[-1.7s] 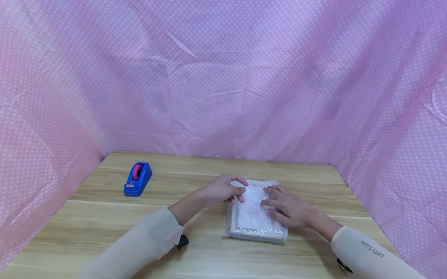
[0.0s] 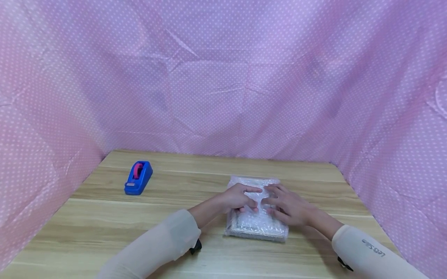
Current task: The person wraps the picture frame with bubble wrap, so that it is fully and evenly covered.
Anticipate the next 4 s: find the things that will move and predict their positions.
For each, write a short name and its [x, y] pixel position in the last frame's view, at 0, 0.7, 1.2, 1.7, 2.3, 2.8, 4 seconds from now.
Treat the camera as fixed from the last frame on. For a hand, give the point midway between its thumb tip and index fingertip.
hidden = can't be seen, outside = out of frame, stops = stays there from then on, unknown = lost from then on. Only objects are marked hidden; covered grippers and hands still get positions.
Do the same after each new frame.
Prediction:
left hand: [260, 199] [259, 203] [258, 202] [257, 200] [254, 195] [249, 200] [253, 210]

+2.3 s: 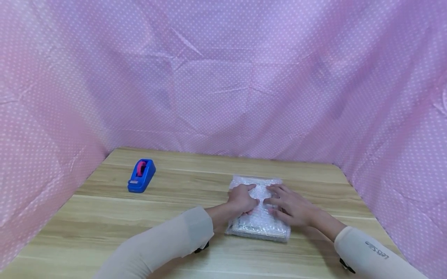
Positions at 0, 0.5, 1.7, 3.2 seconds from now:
left hand: [256, 195] [251, 200] [255, 210] [250, 217]

